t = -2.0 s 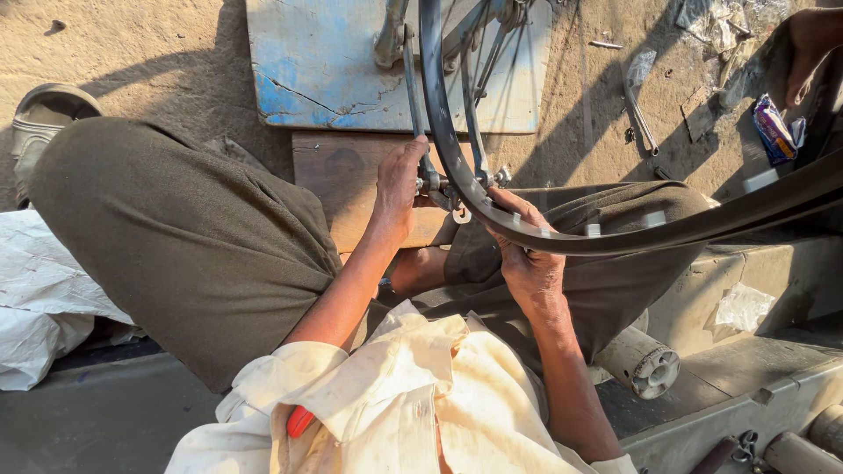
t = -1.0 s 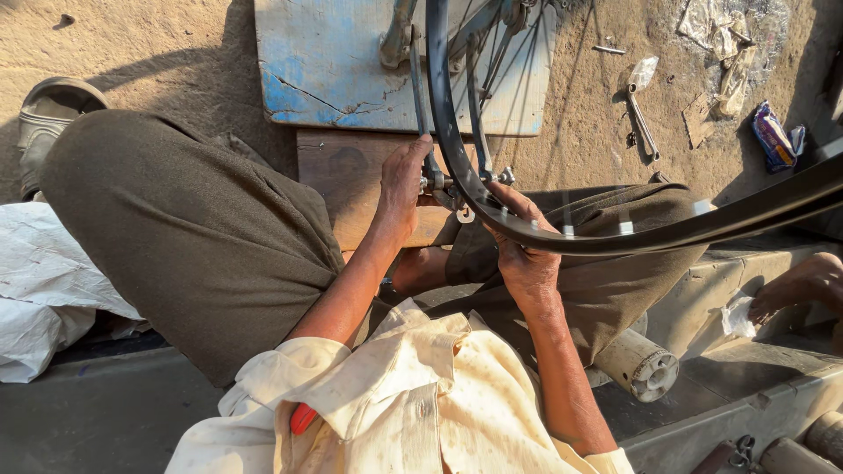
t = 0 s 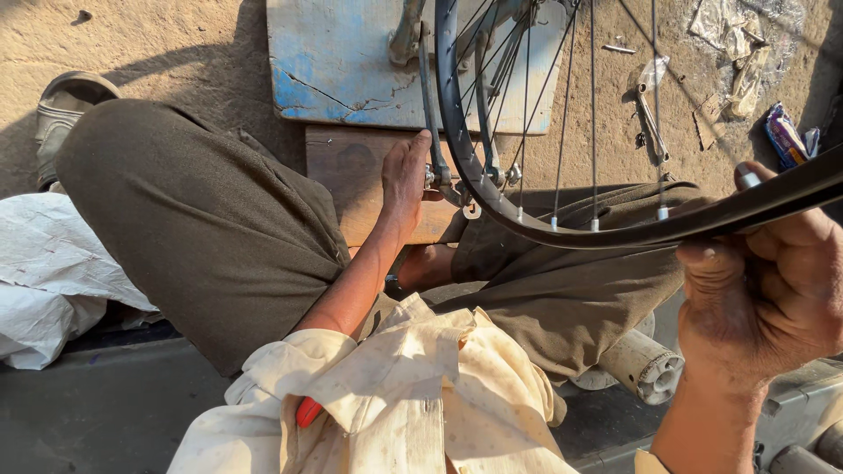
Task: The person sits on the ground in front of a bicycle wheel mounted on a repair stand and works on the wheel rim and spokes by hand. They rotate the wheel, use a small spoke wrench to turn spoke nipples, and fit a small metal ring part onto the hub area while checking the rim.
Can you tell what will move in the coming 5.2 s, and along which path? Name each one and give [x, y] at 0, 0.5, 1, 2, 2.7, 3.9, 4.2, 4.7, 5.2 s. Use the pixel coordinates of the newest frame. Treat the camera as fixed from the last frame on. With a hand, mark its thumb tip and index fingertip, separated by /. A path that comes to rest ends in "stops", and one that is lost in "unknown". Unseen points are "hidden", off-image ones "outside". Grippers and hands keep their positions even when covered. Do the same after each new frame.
black spoked bicycle wheel: [606, 118] [609, 115] [605, 103] outside [396, 3] outside outside [419, 2] [532, 77]
round metal spoke wrench: hidden hidden hidden [543, 141] [498, 138] [461, 137] [462, 153] [467, 150] [472, 147]
left hand: [424, 132]/[425, 156] [413, 127]/[419, 142] [438, 84]/[420, 57] [451, 79]/[449, 76] [482, 98]/[469, 81] [463, 91]/[454, 80] [467, 100]/[445, 88] [470, 136]/[470, 127] [472, 149]/[472, 137]
right hand: [715, 213]/[750, 177] [569, 234]/[580, 214] [513, 225]/[523, 207] [546, 145]/[554, 118] [511, 143]/[510, 118] [472, 137]/[469, 115] [467, 150]/[460, 132] [464, 156]/[479, 140] [481, 162]/[486, 149]

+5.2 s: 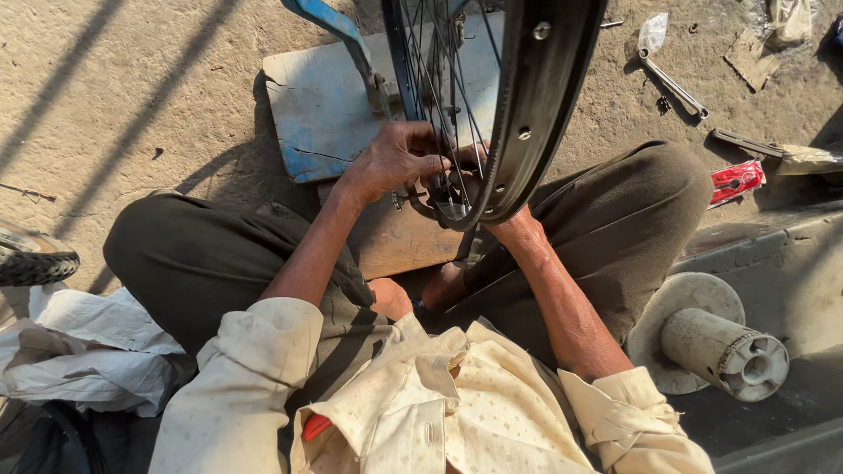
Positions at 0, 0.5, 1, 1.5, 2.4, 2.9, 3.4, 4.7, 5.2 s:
black spoked bicycle wheel: [481, 86] [538, 52] [540, 22] outside outside outside outside [538, 11] [525, 16]
round metal spoke wrench: [445, 165] [451, 178] [461, 175] [469, 172] [481, 188] [464, 175] hidden [443, 169] [444, 178]
left hand: [444, 166]/[444, 155] [442, 186]/[456, 168] [475, 175]/[454, 163] [468, 153]/[450, 166] [466, 187]/[493, 173] [471, 181]/[452, 170] [486, 173]/[455, 150] [463, 122]/[429, 81] [456, 154]/[458, 159]
right hand: [458, 175]/[460, 162] [496, 170]/[495, 157] [476, 190]/[467, 182] [476, 168]/[461, 168] [513, 206]/[478, 188] [472, 187]/[463, 163] [473, 184]/[468, 163] [464, 168]/[456, 147] [453, 180]/[455, 168]

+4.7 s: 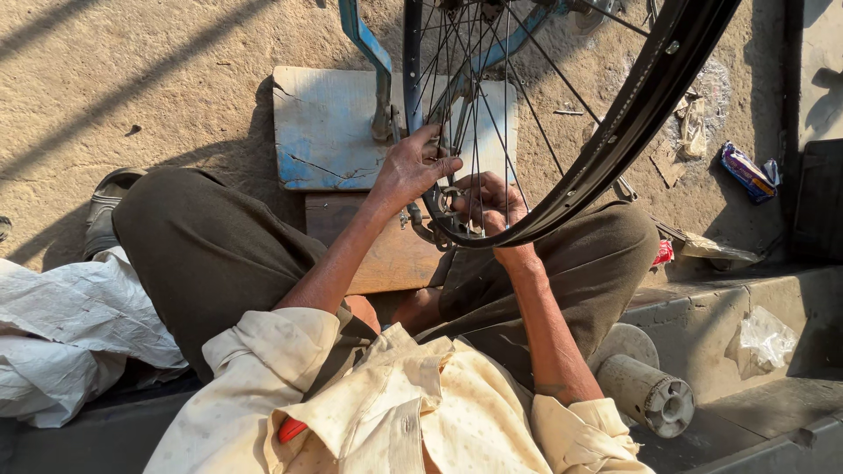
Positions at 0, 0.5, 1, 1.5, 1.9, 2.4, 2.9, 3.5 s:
black spoked bicycle wheel: [547, 92] [540, 94] [537, 99] [542, 73] [545, 75] [543, 91] [542, 92] [524, 43]
round metal spoke wrench: [449, 200] [444, 209] [452, 211] [459, 212] [474, 220] [453, 201] [463, 193] [476, 182]
left hand: [468, 165]/[440, 125] [458, 191]/[455, 195] [462, 201]/[439, 190] [464, 193]/[451, 192] [469, 218]/[483, 206] [454, 196]/[438, 191] [439, 192]/[437, 184] [445, 151]/[440, 153]
right hand: [470, 203]/[462, 184] [457, 211]/[458, 202] [465, 216]/[466, 201] [462, 199]/[449, 200] [501, 224]/[477, 202] [467, 217]/[464, 191] [444, 205]/[444, 182] [493, 175]/[489, 164]

